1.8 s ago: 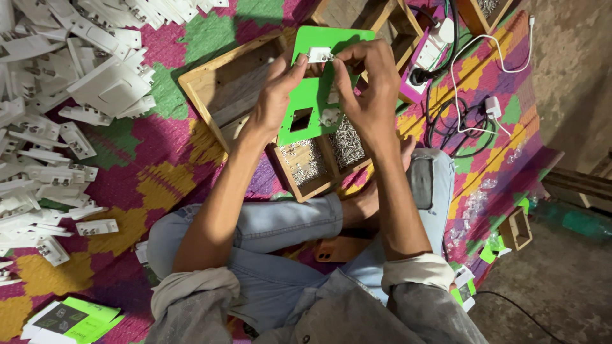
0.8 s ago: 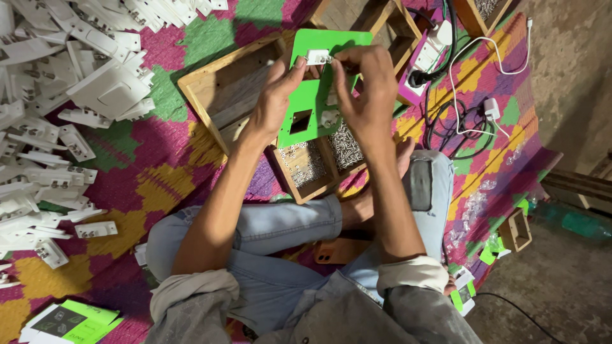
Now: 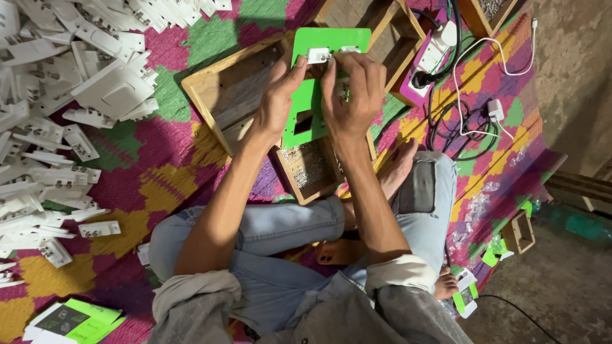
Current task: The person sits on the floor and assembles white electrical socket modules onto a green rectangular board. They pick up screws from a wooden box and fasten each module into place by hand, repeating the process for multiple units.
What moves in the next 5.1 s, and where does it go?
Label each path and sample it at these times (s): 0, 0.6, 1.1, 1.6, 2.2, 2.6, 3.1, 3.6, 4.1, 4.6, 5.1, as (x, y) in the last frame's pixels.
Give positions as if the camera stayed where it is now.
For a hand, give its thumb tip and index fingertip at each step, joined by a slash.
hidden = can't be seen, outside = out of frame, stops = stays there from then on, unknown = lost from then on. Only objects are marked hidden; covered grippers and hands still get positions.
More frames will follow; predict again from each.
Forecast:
green rectangular switch board: (319, 86) (323, 86) (322, 87) (323, 88) (322, 90) (328, 93) (332, 96) (333, 99) (337, 104) (331, 99) (332, 98)
left hand: (299, 60)/(311, 40) (299, 61)/(313, 42) (301, 61)/(316, 41) (300, 62)/(318, 56) (302, 60)/(319, 59) (305, 61)/(328, 63) (307, 60)/(328, 61) (305, 59)/(325, 70) (311, 58)/(334, 70) (303, 55)/(329, 59) (302, 57)/(327, 64)
right hand: (332, 61)/(341, 55) (337, 66)/(346, 69) (336, 66)/(343, 52) (338, 60)/(339, 54) (338, 63)/(340, 57) (341, 65)/(349, 58) (343, 70)/(353, 61) (339, 70)/(356, 65) (345, 78)/(362, 69) (329, 95)/(352, 71) (329, 96)/(354, 65)

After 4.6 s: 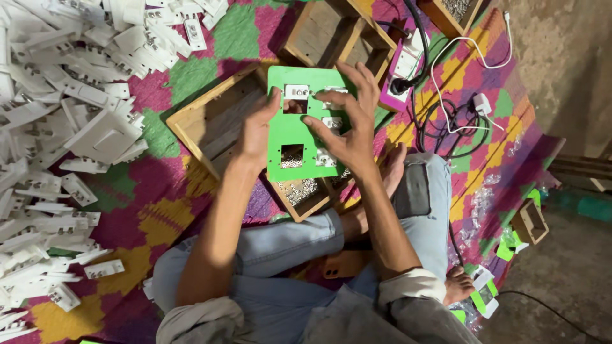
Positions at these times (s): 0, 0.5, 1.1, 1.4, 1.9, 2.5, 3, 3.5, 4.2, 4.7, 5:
green rectangular switch board: (307, 122) (308, 122) (307, 121) (307, 122) (304, 123) (306, 122) (299, 107) (316, 99) (316, 90) (321, 84) (307, 90)
white switch module: hidden hidden hidden hidden hidden hidden hidden hidden hidden (241, 108) (302, 109)
left hand: (275, 87)/(300, 87) (275, 89)/(299, 91) (273, 90)/(298, 88) (273, 92)/(299, 86) (269, 94)/(297, 90) (270, 90)/(299, 86) (252, 83)/(272, 62) (291, 94)/(301, 95) (290, 90)/(295, 84) (288, 83)/(289, 70) (266, 81)/(281, 69)
right hand: (304, 119)/(320, 95) (305, 120)/(321, 89) (304, 119)/(317, 92) (303, 121)/(317, 93) (299, 121)/(322, 88) (299, 124)/(322, 92) (313, 141)/(305, 124) (351, 77)/(374, 48) (190, 35)/(170, 9) (250, 128)/(248, 94) (309, 120)/(312, 97)

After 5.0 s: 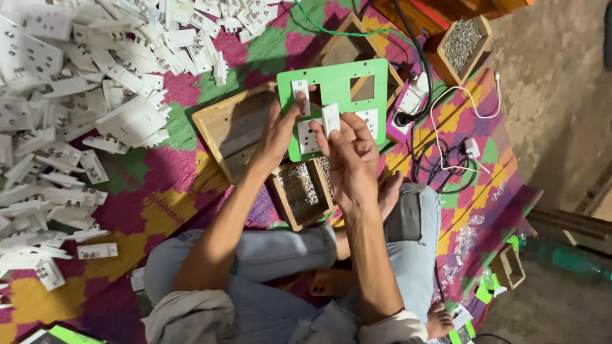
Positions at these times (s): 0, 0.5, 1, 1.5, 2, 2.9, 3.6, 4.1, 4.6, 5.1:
green rectangular switch board: (334, 107) (334, 101) (334, 104) (332, 108) (334, 110) (322, 108) (320, 113) (329, 124) (325, 125) (330, 130)
white switch module: (331, 120) (320, 89) (320, 97) (319, 98) (323, 100) (308, 98) (304, 101) (315, 110) (317, 114) (323, 119)
left hand: (301, 93)/(312, 86) (308, 99)/(308, 90) (316, 104)/(304, 85) (319, 108)/(308, 85) (315, 104)/(304, 82) (307, 103)/(297, 90) (302, 106)/(293, 94) (313, 115)/(306, 99) (317, 116)/(309, 102) (320, 124)/(314, 105)
right hand: (337, 131)/(341, 112) (329, 104)/(340, 99) (330, 105)/(326, 102) (326, 106)/(331, 91) (320, 122)/(323, 82) (376, 134)/(380, 129) (345, 190)/(340, 182) (337, 118)/(347, 115) (320, 102)/(329, 97) (326, 100)/(338, 89)

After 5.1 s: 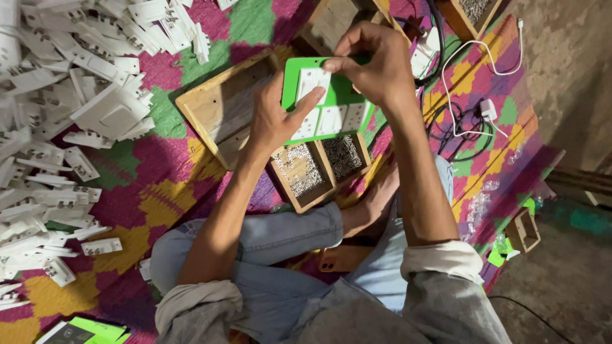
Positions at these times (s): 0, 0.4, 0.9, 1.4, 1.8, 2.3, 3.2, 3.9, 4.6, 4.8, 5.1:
green rectangular switch board: (331, 98) (338, 96) (354, 93) (345, 72) (245, 65) (257, 61) (275, 57) (300, 56) stops
white switch module: (322, 86) (317, 79) (325, 75) (303, 71) (275, 60) (290, 70) (304, 82) (315, 90) stops
left hand: (319, 91)/(311, 70) (319, 89)/(294, 51) (336, 150)/(320, 55) (332, 134)/(293, 57) (208, 81)/(262, 44) (213, 87)/(277, 38) (245, 92)/(294, 50) (270, 108)/(300, 79) (285, 115)/(297, 67) (280, 112)/(300, 67) (278, 112)/(300, 66)
right hand: (325, 63)/(338, 48) (394, 79)/(376, 84) (405, 74)/(390, 92) (453, 63)/(407, 66) (305, 171)/(298, 154) (311, 166)/(304, 153) (342, 96)/(346, 91) (334, 77)/(334, 69) (331, 73)/(334, 67) stops

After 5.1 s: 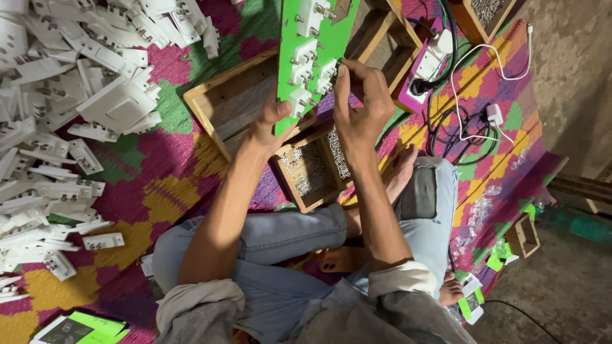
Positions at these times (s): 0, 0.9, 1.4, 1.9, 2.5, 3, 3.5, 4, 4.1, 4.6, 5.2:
green rectangular switch board: (313, 53) (310, 51) (308, 51) (311, 52) (312, 50) (274, 43) (273, 45) (274, 45) (271, 45) (275, 45) (280, 45)
white switch module: (324, 85) (322, 84) (320, 83) (320, 83) (323, 85) (310, 78) (309, 79) (310, 78) (307, 77) (309, 79) (312, 80)
left hand: (288, 109)/(311, 62) (280, 100)/(309, 62) (281, 99)/(305, 58) (288, 100)/(309, 53) (285, 101)/(316, 59) (228, 75)/(274, 39) (225, 78)/(278, 40) (225, 76)/(275, 43) (224, 77)/(275, 42) (228, 77)/(278, 44) (237, 80)/(283, 47)
right hand: (344, 68)/(347, 63) (339, 66)/(346, 62) (338, 68)/(343, 62) (336, 67)/(343, 61) (365, 59)/(352, 63) (338, 91)/(340, 51) (356, 84)/(332, 68) (357, 89)/(338, 56) (355, 91)/(332, 63) (362, 94)/(339, 57) (362, 96)/(335, 65)

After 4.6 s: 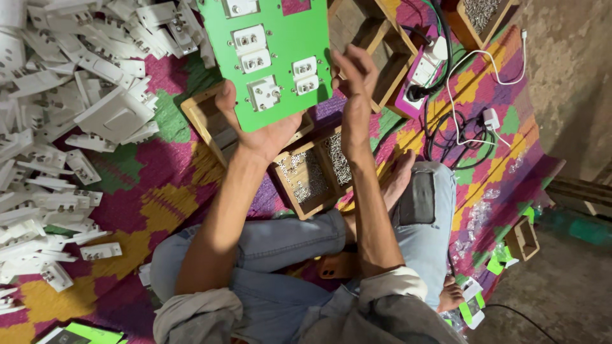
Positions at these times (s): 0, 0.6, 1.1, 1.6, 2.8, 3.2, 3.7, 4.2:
green rectangular switch board: (273, 52) (278, 51) (317, 54) (353, 77) (312, 69) (317, 66) stops
white switch module: (307, 85) (310, 85) (314, 107) (318, 125) (297, 113) stops
left hand: (226, 84)/(276, 50) (235, 86)/(281, 53) (330, 126)/(286, 51) (324, 98)/(323, 86) (303, 95)/(292, 75) (306, 93)/(298, 79) stops
right hand: (360, 99)/(337, 63) (359, 102)/(332, 70) (364, 118)/(361, 62) (384, 90)/(377, 74) (346, 170)/(345, 162) (344, 169)/(349, 171) (342, 173)/(338, 164) (352, 168)/(347, 165)

